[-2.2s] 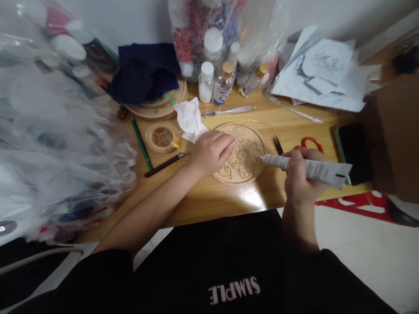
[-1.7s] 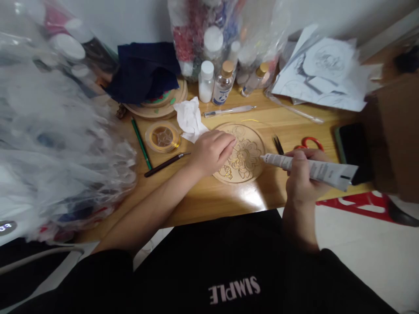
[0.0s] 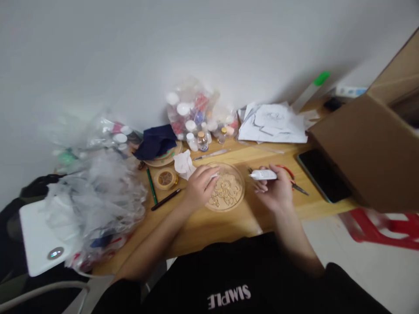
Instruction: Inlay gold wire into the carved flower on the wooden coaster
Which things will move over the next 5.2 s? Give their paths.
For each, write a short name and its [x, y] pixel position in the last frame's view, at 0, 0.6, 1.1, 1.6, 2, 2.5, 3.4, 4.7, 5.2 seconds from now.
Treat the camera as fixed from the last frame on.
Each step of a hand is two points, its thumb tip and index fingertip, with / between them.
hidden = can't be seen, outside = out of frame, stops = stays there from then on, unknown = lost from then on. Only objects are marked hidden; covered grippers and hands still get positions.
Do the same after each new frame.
white glue tube: [263, 174] [313, 131] [279, 139] [280, 138] [301, 131] [332, 131] [236, 151] [241, 152] [241, 152]
small white glue cap: [215, 176] hidden hidden hidden [228, 168] [234, 164] hidden hidden [216, 154]

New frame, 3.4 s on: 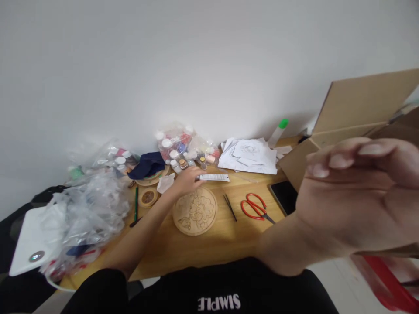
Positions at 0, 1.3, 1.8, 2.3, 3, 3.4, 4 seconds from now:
black tweezers: [230, 208] [230, 208] [230, 208] [230, 208] [230, 208] [222, 230] [214, 219]
left hand: [203, 180]/[207, 176] [196, 199]/[195, 202] [192, 219]/[193, 223] [179, 203]/[181, 205] [177, 210]/[182, 209] [193, 230]/[198, 220] [204, 226]/[205, 228]
right hand: [386, 154]/[374, 157] [275, 167]/[271, 178] unknown

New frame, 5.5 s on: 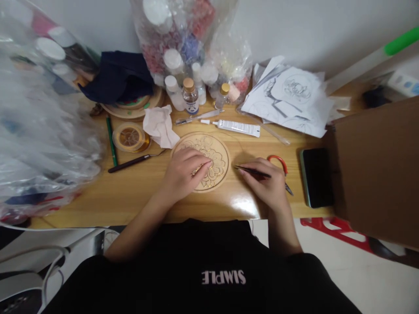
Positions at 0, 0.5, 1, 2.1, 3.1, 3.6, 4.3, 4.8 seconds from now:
black tweezers: [253, 172] [254, 169] [264, 173] [241, 170] [238, 171] [240, 168] [243, 170] [241, 173]
left hand: [210, 162]/[212, 166] [194, 151]/[195, 140] [198, 153]/[198, 139] [206, 174]/[211, 170] [206, 176]/[211, 176] [209, 178]/[215, 174] [211, 179]/[216, 173] [210, 179]/[215, 170]
right hand: [242, 170]/[238, 169] [241, 168]/[239, 168] [248, 172]/[247, 170] [226, 174]/[225, 171] [224, 173]/[223, 171] [225, 171]/[225, 169] [229, 173]/[228, 171] [226, 176]/[225, 173]

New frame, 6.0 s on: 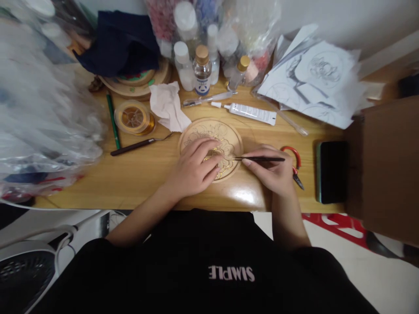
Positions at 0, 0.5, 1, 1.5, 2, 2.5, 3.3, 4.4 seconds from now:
black tweezers: [259, 159] [250, 160] [250, 160] [250, 161] [257, 160] [254, 161] stops
right hand: [242, 161]/[241, 158] [235, 162]/[234, 160] [235, 163]/[234, 160] [234, 163]/[233, 160] [241, 162]/[241, 160] [239, 163]/[238, 162] stops

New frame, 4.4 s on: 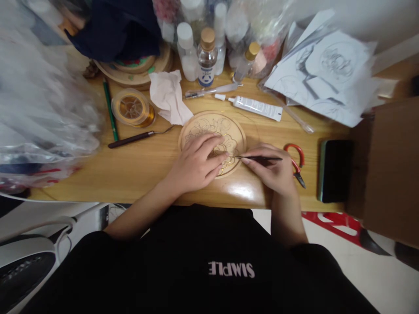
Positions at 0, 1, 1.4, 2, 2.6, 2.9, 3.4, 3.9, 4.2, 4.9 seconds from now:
black tweezers: [258, 158] [257, 158] [261, 157] [272, 154] [260, 161] [248, 161] stops
right hand: [242, 159]/[241, 158] [242, 160]/[241, 157] [245, 158]/[244, 156] [254, 154]/[254, 144] [248, 161]/[243, 157] [236, 160]/[234, 157] [236, 160]/[233, 159] [235, 160]/[232, 159] [237, 160]/[233, 158] [239, 159]/[233, 156]

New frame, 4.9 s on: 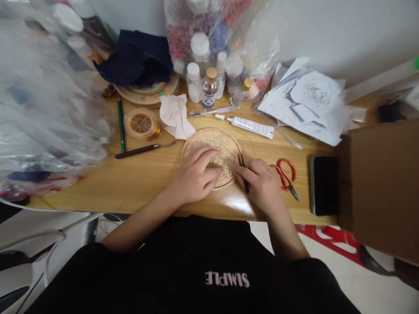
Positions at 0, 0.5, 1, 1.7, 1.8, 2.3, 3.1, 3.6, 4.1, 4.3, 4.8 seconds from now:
black tweezers: [244, 174] [243, 173] [243, 173] [245, 180] [244, 180] stops
right hand: [237, 171]/[231, 169] [235, 171]/[231, 168] [233, 171]/[232, 167] [243, 185]/[231, 169] [241, 186]/[231, 169] [241, 185]/[231, 170] [240, 186]/[231, 168] [239, 186]/[231, 168] [241, 184]/[240, 163] [241, 185]/[237, 164] [239, 185]/[230, 169]

